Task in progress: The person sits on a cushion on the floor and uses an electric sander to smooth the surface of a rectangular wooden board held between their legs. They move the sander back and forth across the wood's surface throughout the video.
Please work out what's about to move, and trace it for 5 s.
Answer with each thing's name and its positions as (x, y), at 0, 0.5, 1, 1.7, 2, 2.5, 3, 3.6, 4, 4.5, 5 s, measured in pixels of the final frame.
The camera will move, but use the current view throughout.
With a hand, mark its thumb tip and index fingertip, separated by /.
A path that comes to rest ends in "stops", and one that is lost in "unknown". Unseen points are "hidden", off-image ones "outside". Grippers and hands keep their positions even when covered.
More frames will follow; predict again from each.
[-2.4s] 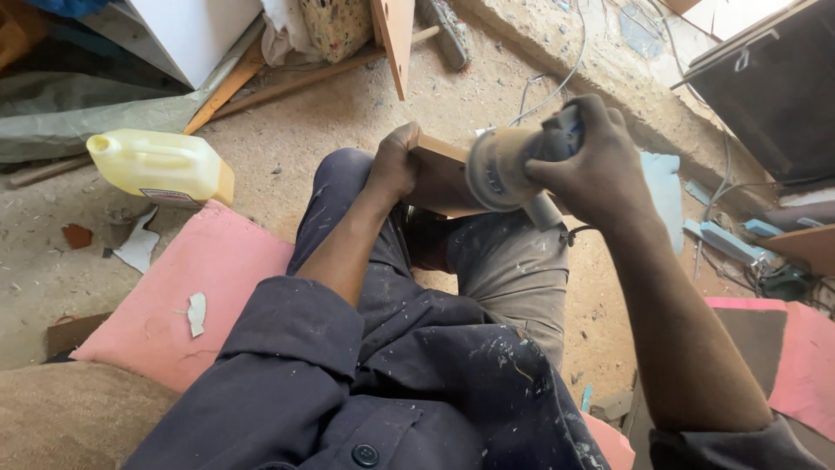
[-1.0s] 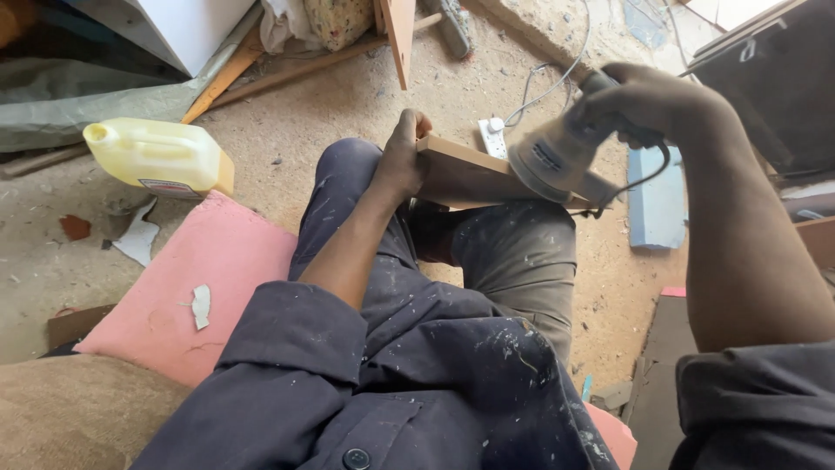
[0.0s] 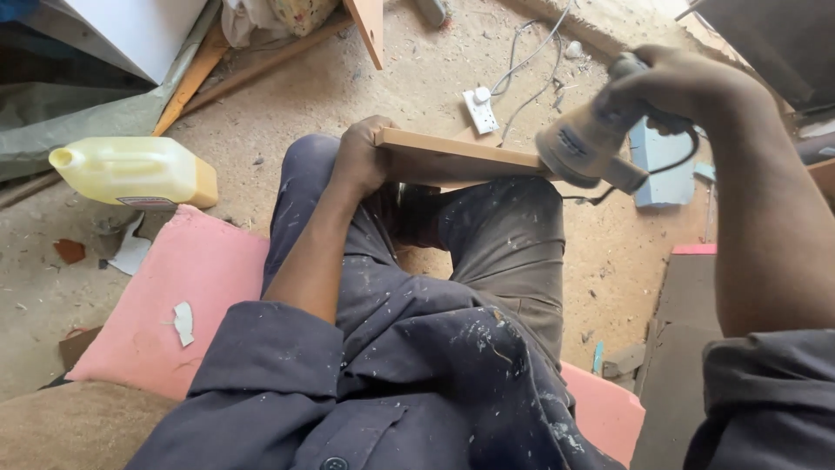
grey electric orbital sander: (594, 131) (534, 152) (435, 169) (528, 169) (434, 146) (514, 158) (431, 162) (594, 170) (640, 178) (575, 149) (636, 157)
rectangular wooden board: (463, 159) (459, 164) (483, 163) (462, 165) (461, 163) (457, 164) (475, 163) (474, 163) (489, 166) stops
left hand: (386, 150)/(401, 149) (351, 90)/(419, 124) (358, 91)/(405, 120) (382, 102)/(398, 109) (377, 107)/(395, 108) (384, 103)/(397, 116) (377, 99)/(393, 109) (421, 134)/(409, 140) (448, 137)/(440, 152) (483, 131)/(442, 148) (492, 149)/(459, 158)
right hand: (611, 104)/(612, 85) (545, 176)/(576, 118) (428, 215)/(460, 153) (539, 169)/(567, 129) (435, 158)/(464, 95) (523, 159)/(554, 121) (432, 178)/(465, 119) (593, 202)/(641, 155) (649, 196)/(689, 167) (586, 153)/(616, 114) (650, 157)/(684, 135)

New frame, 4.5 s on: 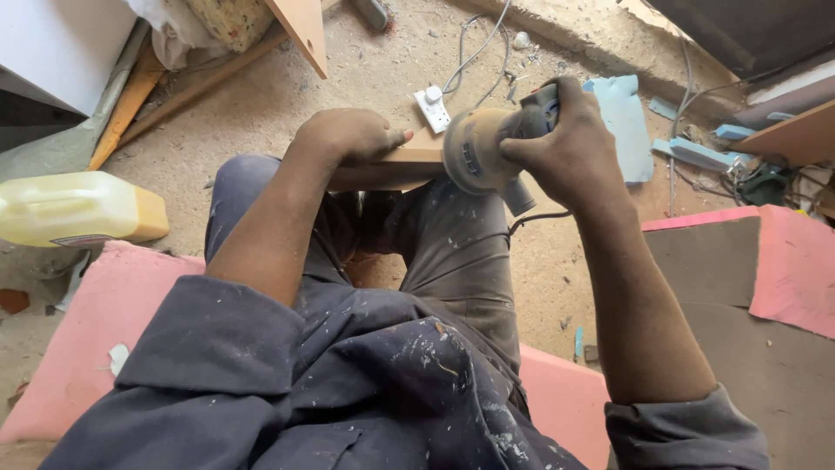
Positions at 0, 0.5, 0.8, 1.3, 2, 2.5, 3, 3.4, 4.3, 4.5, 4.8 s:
grey electric orbital sander: (498, 144) (567, 145) (562, 137) (424, 101) (557, 132) (501, 126) (566, 145) (586, 157) (544, 152) (487, 143) (505, 150)
left hand: (412, 134)/(377, 155) (422, 151)/(395, 164) (401, 60)/(393, 113) (334, 24)/(329, 36) (423, 145)/(389, 141) (411, 125)/(368, 151) (417, 152)/(377, 163) (418, 153)/(372, 162) (417, 99)/(375, 140) (408, 84)/(369, 126) (396, 73)/(376, 126)
right hand: (508, 146)/(535, 104) (580, 143)/(610, 117) (577, 126)/(591, 92) (416, 78)/(433, 55) (569, 115)/(592, 86) (520, 150)/(525, 83) (584, 161)/(598, 107) (601, 170)/(624, 118) (555, 166)/(580, 108) (501, 163)/(515, 99) (517, 167)/(537, 111)

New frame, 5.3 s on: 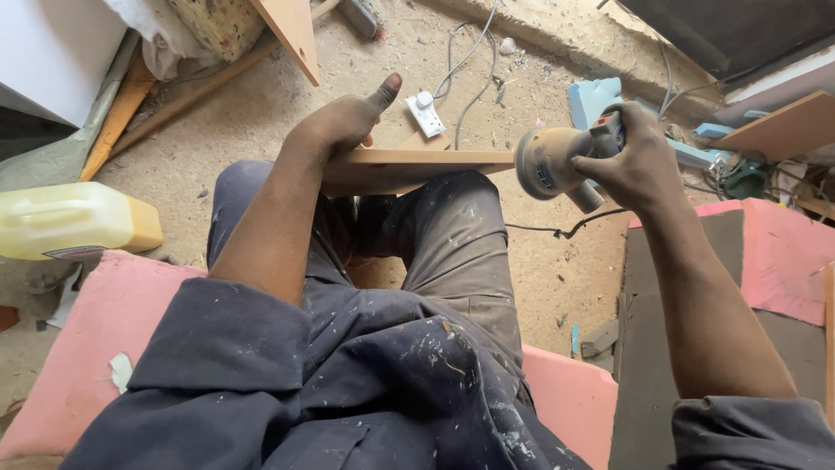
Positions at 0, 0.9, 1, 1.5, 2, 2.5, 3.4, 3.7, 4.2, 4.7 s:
grey electric orbital sander: (568, 157) (336, 153) (333, 155) (496, 147) (515, 120) (348, 94) (539, 168) (450, 172) (425, 171) (597, 179)
rectangular wooden board: (412, 167) (400, 161) (401, 161) (389, 164) (394, 164) (398, 163) (399, 168) (404, 168) (408, 165) (417, 165)
left hand: (398, 72)/(379, 129) (271, 27)/(378, 81) (271, 29)/(373, 84) (373, 104)/(385, 124) (273, 128)/(328, 121) (209, 125)/(284, 104) (257, 112)/(340, 138) (239, 110)/(340, 127) (308, 117)/(333, 133) (367, 134)/(340, 162)
right hand: (579, 163)/(605, 118) (333, 184)/(342, 98) (334, 182)/(340, 97) (504, 158)/(535, 106) (521, 94)/(526, 76) (336, 63)/(345, 27) (546, 186)/(584, 147) (453, 206)/(483, 162) (435, 216)/(441, 179) (606, 189)/(642, 174)

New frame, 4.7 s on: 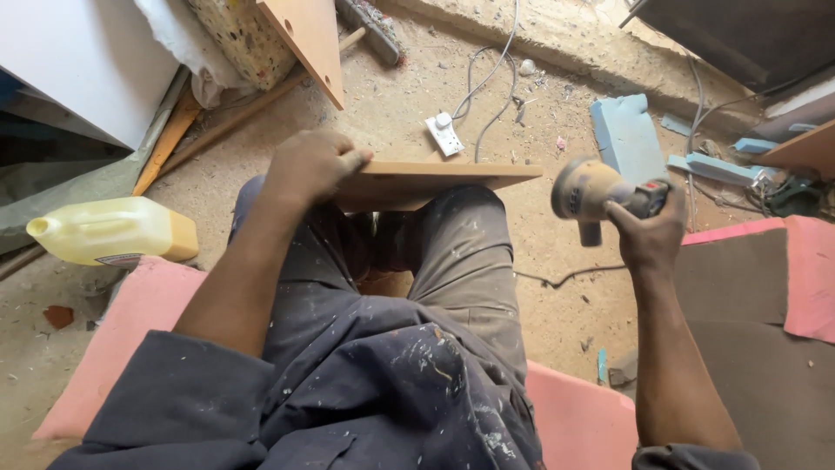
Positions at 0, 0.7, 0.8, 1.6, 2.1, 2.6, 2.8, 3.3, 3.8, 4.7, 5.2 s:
grey electric orbital sander: (603, 195) (590, 225) (595, 224) (596, 186) (431, 131) (415, 153) (395, 134) (398, 127) (348, 116) (360, 115) (427, 130)
rectangular wooden board: (420, 181) (410, 186) (394, 170) (406, 177) (400, 180) (390, 172) (389, 170) (386, 168) (390, 174) (400, 171) (400, 172)
left hand: (373, 153)/(348, 179) (504, 179)/(495, 184) (502, 172)/(490, 176) (345, 167)/(354, 159) (330, 174)/(345, 158) (320, 160)/(333, 154) (318, 164)/(332, 157) (319, 162)/(337, 154) (316, 161)/(337, 157) (307, 162)/(301, 112) (328, 163)/(340, 158)
right hand: (612, 205)/(649, 189) (591, 236)/(627, 210) (598, 237)/(634, 209) (605, 208)/(647, 160) (437, 140)/(466, 79) (419, 153)/(437, 109) (400, 129)/(416, 85) (401, 124)/(417, 81) (354, 116)/(366, 64) (368, 80)/(362, 65) (429, 123)/(449, 87)

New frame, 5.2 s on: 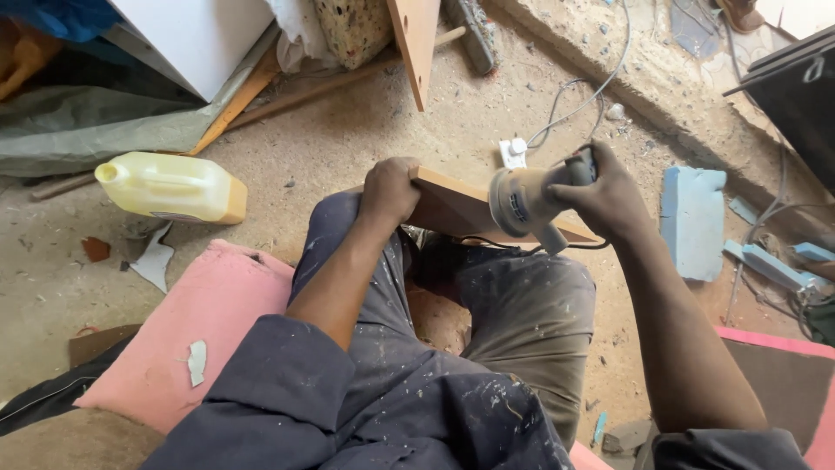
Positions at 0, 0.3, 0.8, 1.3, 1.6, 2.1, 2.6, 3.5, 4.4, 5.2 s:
grey electric orbital sander: (538, 195) (524, 191) (473, 175) (495, 184) (463, 169) (509, 188) (521, 175) (553, 189) (510, 179) (464, 171)
rectangular wooden board: (483, 214) (482, 209) (474, 213) (475, 211) (475, 214) (464, 205) (453, 188) (462, 193) (459, 200) (453, 204)
left hand: (412, 185)/(424, 182) (414, 186)/(428, 183) (405, 183)/(422, 180) (411, 183)/(424, 177) (408, 183)/(421, 177) (405, 178)/(421, 172) (402, 122)/(416, 147) (362, 130)/(401, 146) (388, 145)/(394, 152) (376, 138)/(385, 150)
right hand: (545, 191)/(574, 157) (529, 191)/(558, 154) (475, 181)/(511, 134) (499, 186)/(536, 141) (464, 173)/(500, 120) (512, 196)/(549, 157) (530, 181)/(568, 164) (567, 176)/(589, 161) (518, 173)/(540, 144) (472, 164)/(486, 135)

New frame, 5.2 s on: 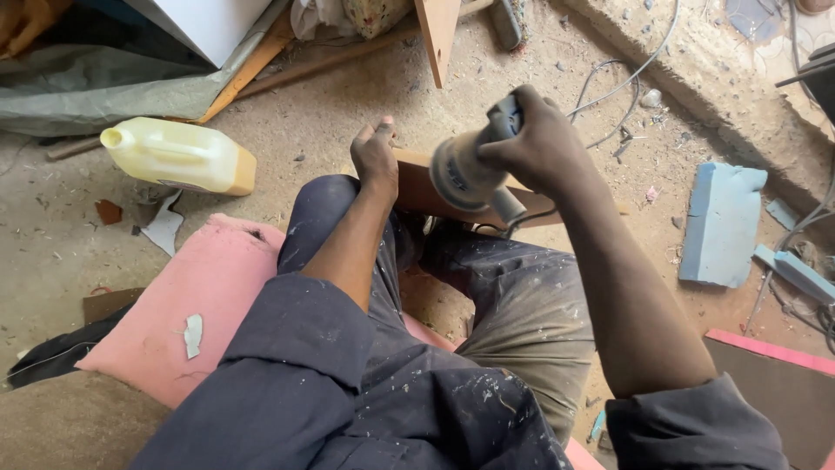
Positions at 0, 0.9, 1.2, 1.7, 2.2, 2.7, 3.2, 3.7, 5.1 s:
grey electric orbital sander: (475, 162) (457, 155) (465, 167) (521, 219) (442, 191) (526, 220) (465, 181) (558, 189) (610, 203)
rectangular wooden board: (463, 193) (471, 213) (470, 217) (472, 213) (481, 207) (476, 215) (492, 204) (491, 200) (484, 189)
left hand: (387, 118)/(395, 132) (352, 125)/(369, 124) (362, 121)/(385, 133) (376, 117)/(399, 126) (389, 114)/(424, 133) (414, 110)/(423, 140) (416, 86)/(427, 134) (462, 127)/(441, 143) (434, 149)/(447, 147)
right hand: (484, 155)/(502, 123) (469, 134)/(473, 105) (490, 165)/(484, 128) (523, 248)/(544, 193) (441, 218)/(463, 155) (528, 246)/(558, 196) (463, 199)/(494, 153) (559, 195)/(601, 164) (616, 203)/(649, 179)

